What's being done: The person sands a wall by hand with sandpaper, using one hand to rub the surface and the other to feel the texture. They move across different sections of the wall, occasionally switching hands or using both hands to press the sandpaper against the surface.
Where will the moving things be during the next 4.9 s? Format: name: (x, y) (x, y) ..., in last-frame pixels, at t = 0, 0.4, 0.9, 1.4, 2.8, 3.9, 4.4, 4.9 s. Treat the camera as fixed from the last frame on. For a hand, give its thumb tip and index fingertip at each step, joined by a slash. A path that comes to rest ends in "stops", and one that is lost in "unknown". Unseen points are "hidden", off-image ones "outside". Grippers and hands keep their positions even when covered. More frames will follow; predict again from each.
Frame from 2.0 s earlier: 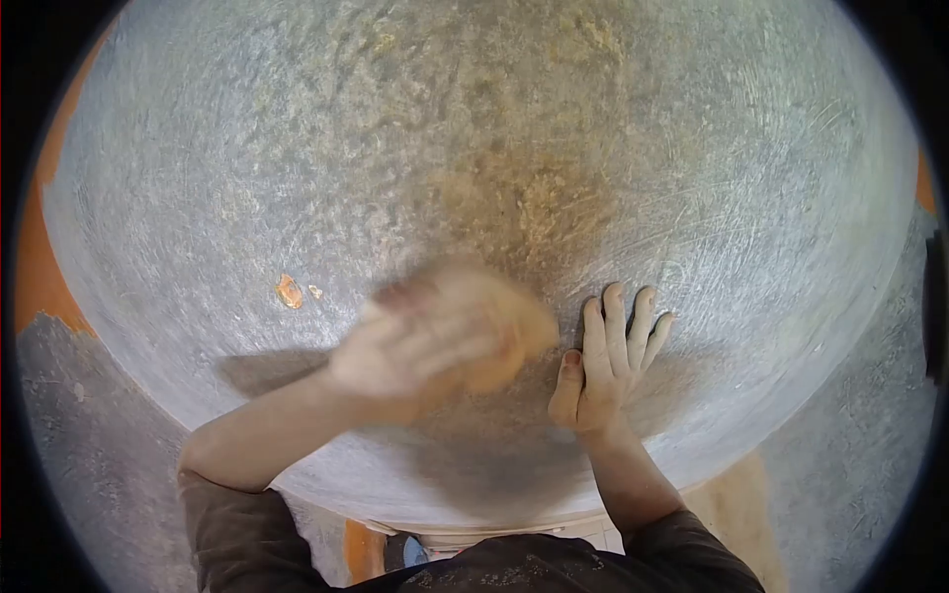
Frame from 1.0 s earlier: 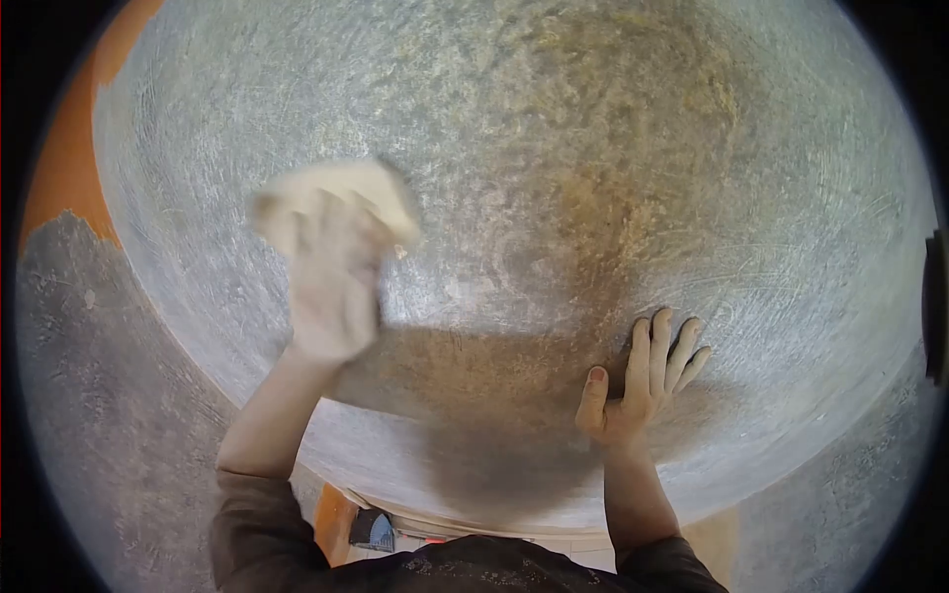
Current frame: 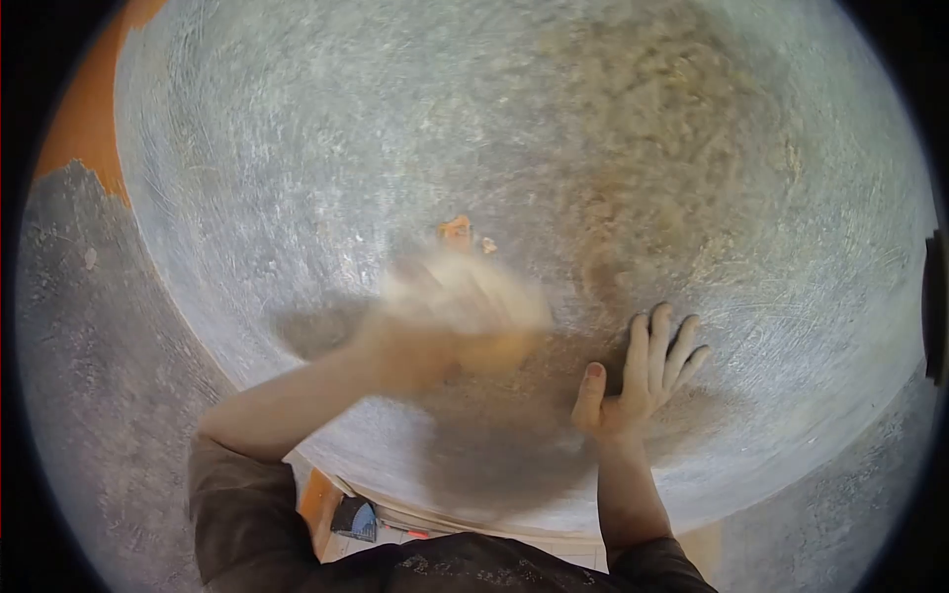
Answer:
beige folded sandpaper: (474, 304) (404, 307) (399, 298) (261, 192) (654, 358) (795, 359) (715, 376) (761, 427)
left hand: (446, 238)/(449, 213) (384, 306)/(411, 277) (372, 320)/(387, 290) (331, 256)/(337, 219) (609, 399)/(639, 391) (581, 425)/(608, 389) (562, 462)/(605, 374) (579, 464)/(622, 426)
right hand: (602, 364)/(640, 315) (521, 332)/(554, 276) (501, 332)/(533, 275) (524, 335)/(557, 272) (655, 420)/(654, 400) (746, 334)/(782, 324) (716, 381)/(751, 346) (726, 401)/(765, 407)

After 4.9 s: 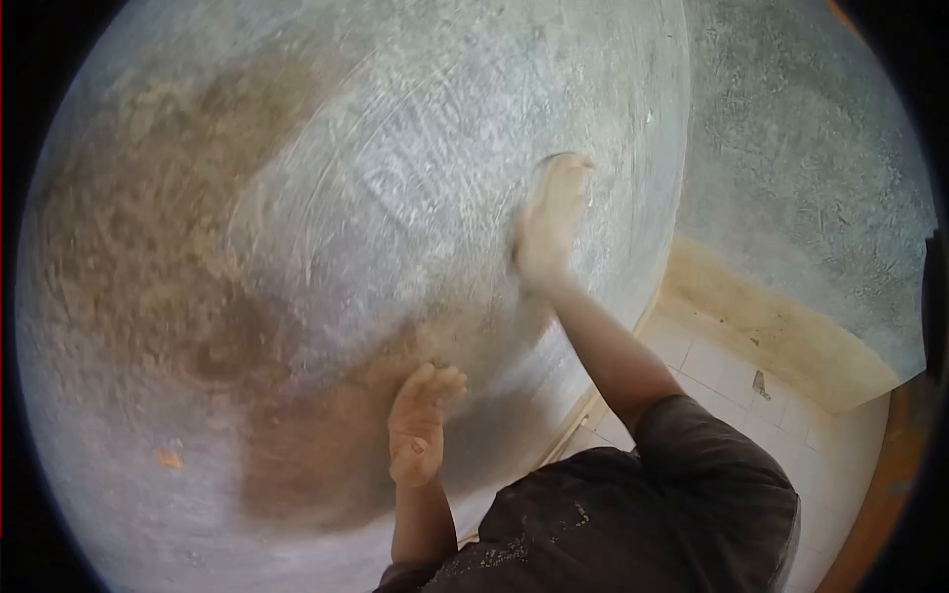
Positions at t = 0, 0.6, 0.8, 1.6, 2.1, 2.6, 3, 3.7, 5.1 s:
beige folded sandpaper: (560, 185) (605, 213) (560, 229) (608, 224) (580, 203) (539, 168) (447, 80) (151, 62) (68, 410)
left hand: (420, 447)/(429, 365) (494, 401)/(519, 356) (515, 371)/(531, 348) (531, 359)/(533, 341) (536, 359)/(531, 335) (498, 382)/(496, 324) (386, 445)/(374, 374) (171, 340)/(111, 297) (240, 460)/(208, 477)
right hand: (499, 214)/(541, 168) (583, 206)/(606, 201) (550, 233)/(564, 206) (574, 231)/(584, 217) (551, 235)/(569, 202) (510, 202)/(510, 145) (415, 186)/(398, 107) (160, 108)/(129, 70) (112, 418)/(85, 432)

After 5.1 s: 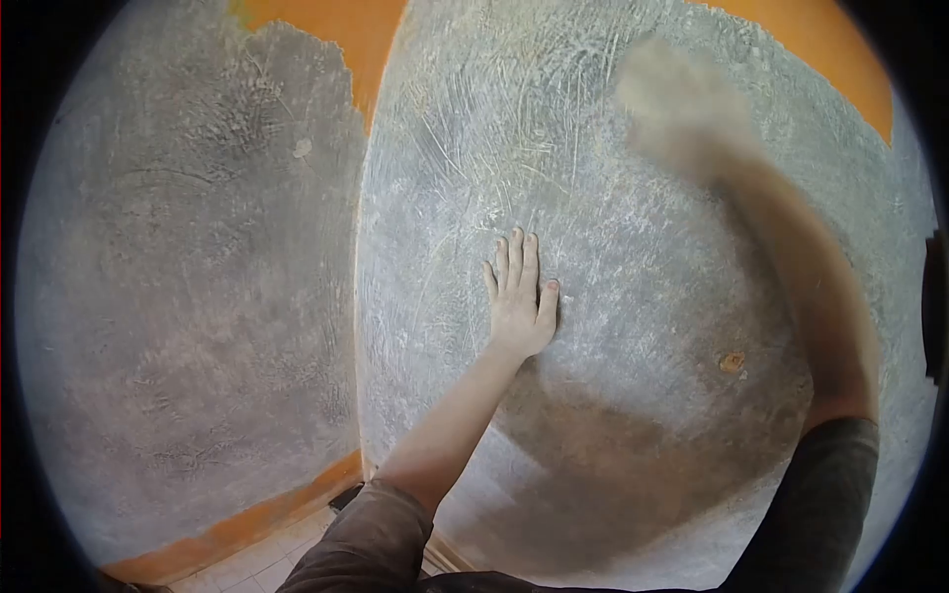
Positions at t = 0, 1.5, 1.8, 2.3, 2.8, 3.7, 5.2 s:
beige folded sandpaper: (657, 86) (582, 45) (514, 152) (515, 42) (470, 185) (563, 49) (868, 272)
left hand: (551, 282)/(527, 235) (508, 271)/(468, 226) (504, 273)/(466, 227) (486, 275)/(446, 235) (475, 287)/(444, 245) (489, 302)/(444, 265) (629, 362)/(616, 293)
right hand: (643, 143)/(631, 99) (563, 96)/(574, 68) (523, 171)/(517, 149) (507, 71)/(500, 42) (473, 169)/(470, 152) (554, 72)/(562, 73) (818, 277)/(847, 246)

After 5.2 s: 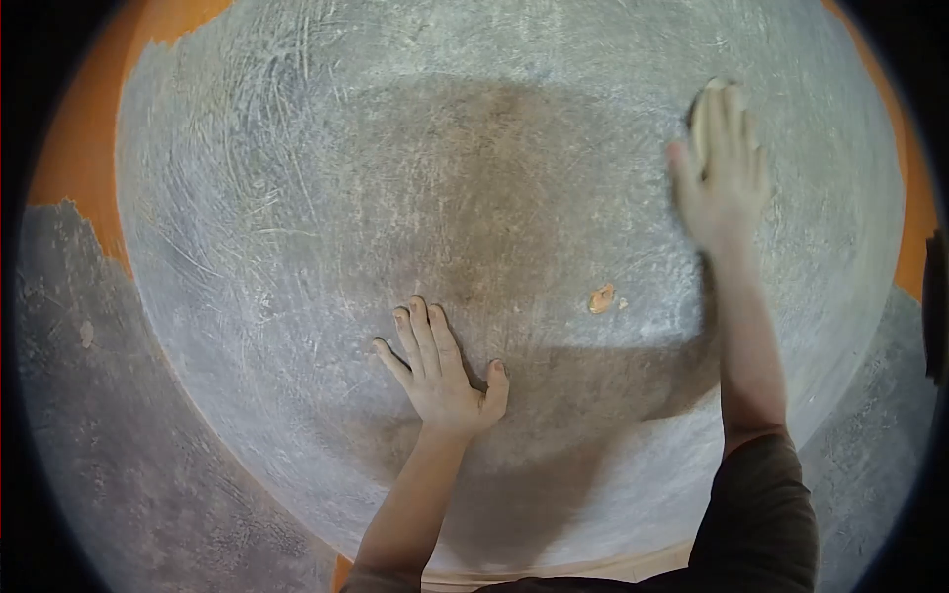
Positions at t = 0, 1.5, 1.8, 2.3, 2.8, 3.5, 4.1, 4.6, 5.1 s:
beige folded sandpaper: (718, 126) (738, 365) (762, 390) (725, 403) (741, 418) (754, 422) (782, 416) (787, 406) (786, 396)
left hand: (490, 360)/(430, 306) (584, 398)/(566, 346) (628, 429)/(629, 384) (677, 446)/(683, 428) (705, 450)/(694, 452) (701, 463)/(696, 464) (703, 457)/(695, 462) (698, 461)/(693, 463) (694, 462)/(692, 463)
right hand: (658, 158)/(678, 109) (696, 363)/(717, 356) (726, 381)/(758, 376) (711, 414)/(725, 400) (729, 415)/(731, 409) (756, 415)/(770, 403) (771, 400)/(784, 402) (778, 394)/(787, 392) (763, 397)/(778, 390)

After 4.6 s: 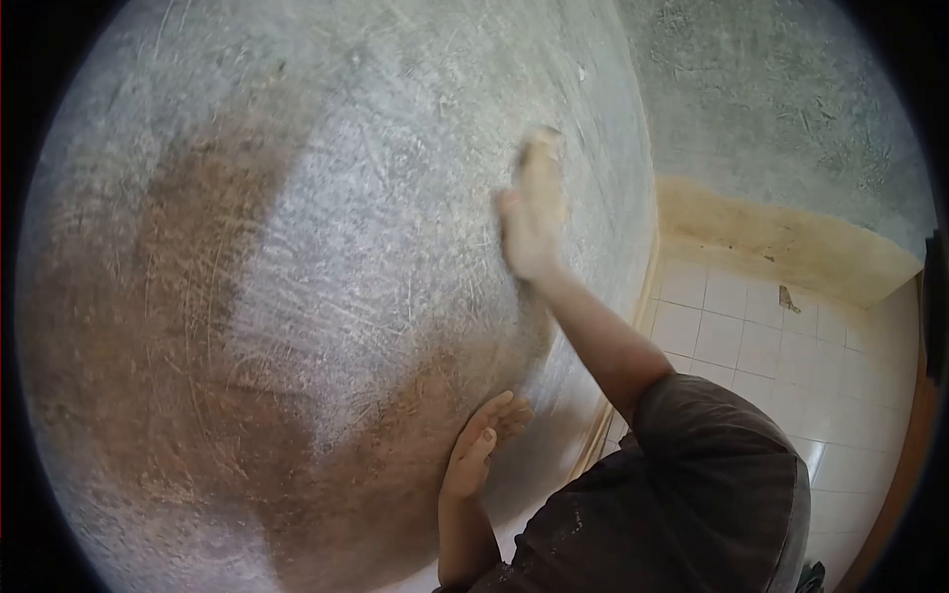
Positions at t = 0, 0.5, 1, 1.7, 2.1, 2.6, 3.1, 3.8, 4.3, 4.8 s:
beige folded sandpaper: (540, 170) (508, 191) (452, 224) (530, 137) (533, 177) (487, 105) (495, 65) (543, 91) (529, 123) (497, 211)
left hand: (493, 430)/(508, 394) (491, 433)/(507, 395) (482, 440)/(506, 401) (469, 459)/(482, 395) (464, 465)/(469, 395) (447, 457)/(460, 386) (464, 428)/(463, 367) (483, 424)/(467, 367) (479, 404)/(461, 343) (487, 388)/(477, 337)
right hand: (498, 189)/(519, 149) (470, 255)/(481, 204) (432, 318)/(429, 248) (475, 167)/(504, 134) (484, 205)/(501, 171) (432, 147)/(454, 110) (430, 122)/(443, 86) (500, 128)/(518, 94) (478, 150)/(527, 90) (457, 194)/(490, 145)

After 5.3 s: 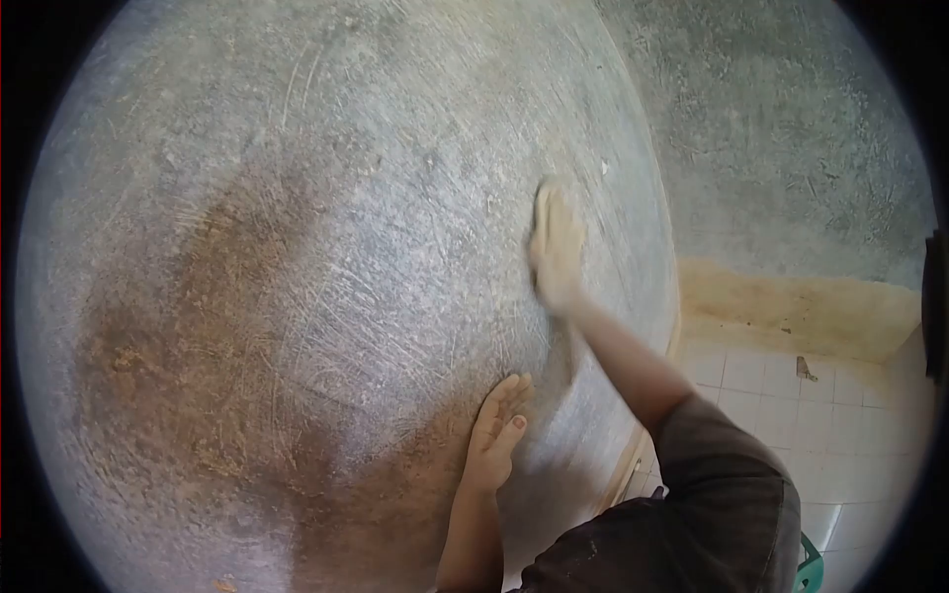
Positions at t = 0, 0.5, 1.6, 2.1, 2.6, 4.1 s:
beige folded sandpaper: (555, 218) (582, 168) (512, 274) (520, 179) (540, 133) (382, 337)
left hand: (517, 420)/(514, 378) (520, 415)/(516, 374) (524, 416)/(526, 386) (529, 426)/(531, 388) (539, 421)/(533, 381) (515, 466)/(516, 432)
right hand: (524, 227)/(550, 184) (561, 175)/(577, 153) (482, 282)/(494, 223) (487, 195)/(516, 144) (503, 138)/(541, 111) (373, 345)/(380, 254)

